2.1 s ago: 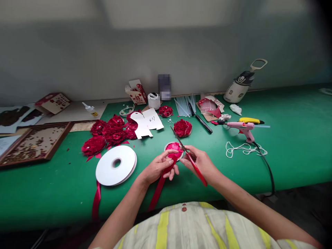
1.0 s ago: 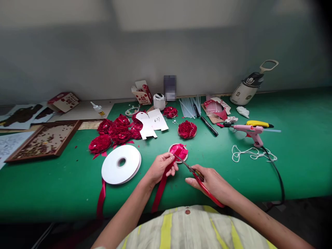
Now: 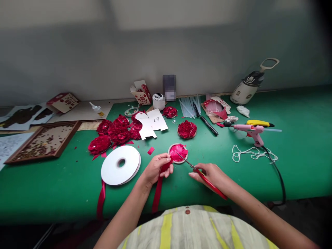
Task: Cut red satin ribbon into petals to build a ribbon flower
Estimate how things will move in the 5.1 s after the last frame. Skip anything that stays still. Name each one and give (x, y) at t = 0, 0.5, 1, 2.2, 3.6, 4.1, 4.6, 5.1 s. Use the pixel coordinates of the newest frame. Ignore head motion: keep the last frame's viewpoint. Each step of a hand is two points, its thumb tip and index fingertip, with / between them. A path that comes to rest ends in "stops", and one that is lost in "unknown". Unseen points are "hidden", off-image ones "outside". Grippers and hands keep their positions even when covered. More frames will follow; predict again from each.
red and yellow handled scissors: (196, 169) (211, 159) (218, 163) stops
long red satin ribbon strand: (159, 184) (160, 183) (157, 193) (165, 179) (166, 173) (165, 179) (164, 182) (163, 182)
small cut red ribbon piece: (151, 150) (151, 150) (148, 154) (178, 149) (177, 147) (177, 148) (175, 149) (175, 150)
left hand: (171, 158)/(171, 161) (171, 162)/(174, 162) (174, 169)/(180, 171) (177, 155)/(176, 156) (175, 150)/(175, 151) (179, 151)/(177, 152) (176, 151)/(175, 153) (176, 151)/(174, 154)
right hand: (192, 174)/(195, 176) (211, 164)/(212, 159) (149, 151)/(149, 148) (179, 153)/(183, 155) (181, 148)/(184, 154) (188, 146)/(185, 147) (185, 153)/(183, 156) (185, 153)/(183, 155)

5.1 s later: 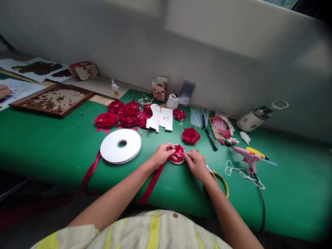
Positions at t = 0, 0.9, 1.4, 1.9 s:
red and yellow handled scissors: (213, 174) (210, 168) (187, 142) (196, 142)
right hand: (185, 155)/(182, 157) (208, 174)/(206, 165) (179, 153)/(179, 141) (186, 148)/(186, 139)

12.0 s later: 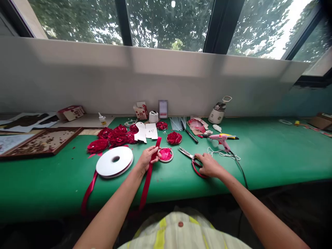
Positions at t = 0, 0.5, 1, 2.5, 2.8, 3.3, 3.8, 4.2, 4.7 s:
red and yellow handled scissors: (192, 158) (195, 158) (188, 165) (181, 167) (180, 168) (180, 167) (180, 167) (181, 169) (182, 166)
left hand: (159, 148)/(161, 149) (159, 151)/(161, 151) (160, 149)/(162, 152) (164, 150)/(165, 155) (164, 150)/(166, 155) (164, 151)/(166, 156) (164, 150)/(166, 156) (163, 151)/(165, 156) (161, 152)/(163, 154)
right hand: (201, 168)/(195, 157) (198, 164)/(198, 159) (190, 170)/(184, 161) (174, 162)/(178, 161) (173, 163)/(177, 162) (173, 162)/(175, 161) (173, 162)/(175, 161) (173, 164)/(175, 162) (176, 160)/(180, 162)

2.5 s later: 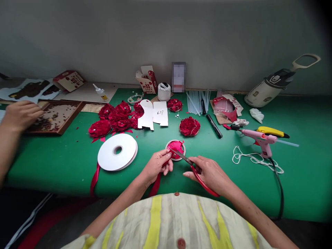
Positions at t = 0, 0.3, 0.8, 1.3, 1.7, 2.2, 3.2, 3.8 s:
right hand: (185, 174)/(190, 166) (184, 174)/(189, 167) (184, 173)/(187, 166) (183, 172)/(186, 166) (184, 173)/(186, 166) (188, 170)/(192, 170) (186, 178)/(194, 176) (187, 179)/(193, 175)

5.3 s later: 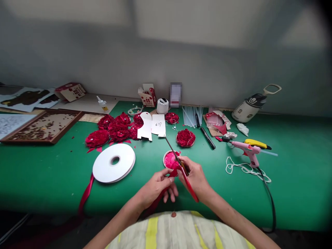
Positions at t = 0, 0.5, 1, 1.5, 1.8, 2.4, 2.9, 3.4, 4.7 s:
red and yellow handled scissors: (181, 165) (193, 160) (196, 180) (190, 175) (190, 175) (190, 175) (190, 175) (192, 175) (197, 179)
long red satin ribbon strand: (160, 196) (152, 196) (158, 192) (159, 190) (160, 189) (161, 189) (161, 188) (159, 184) (160, 189)
left hand: (175, 176)/(179, 175) (169, 165)/(169, 174) (171, 164)/(175, 167) (173, 163)/(176, 168) (173, 163)/(176, 168) (174, 162)/(175, 168) (175, 162)/(174, 168) (169, 163)/(168, 167) (174, 164)/(172, 170)
right hand: (181, 173)/(175, 161) (187, 164)/(187, 157) (193, 188)/(197, 189) (185, 183)/(190, 183) (185, 183)/(191, 183) (186, 182)/(191, 184) (187, 182)/(188, 182) (191, 181)/(190, 181) (194, 189)/(196, 185)

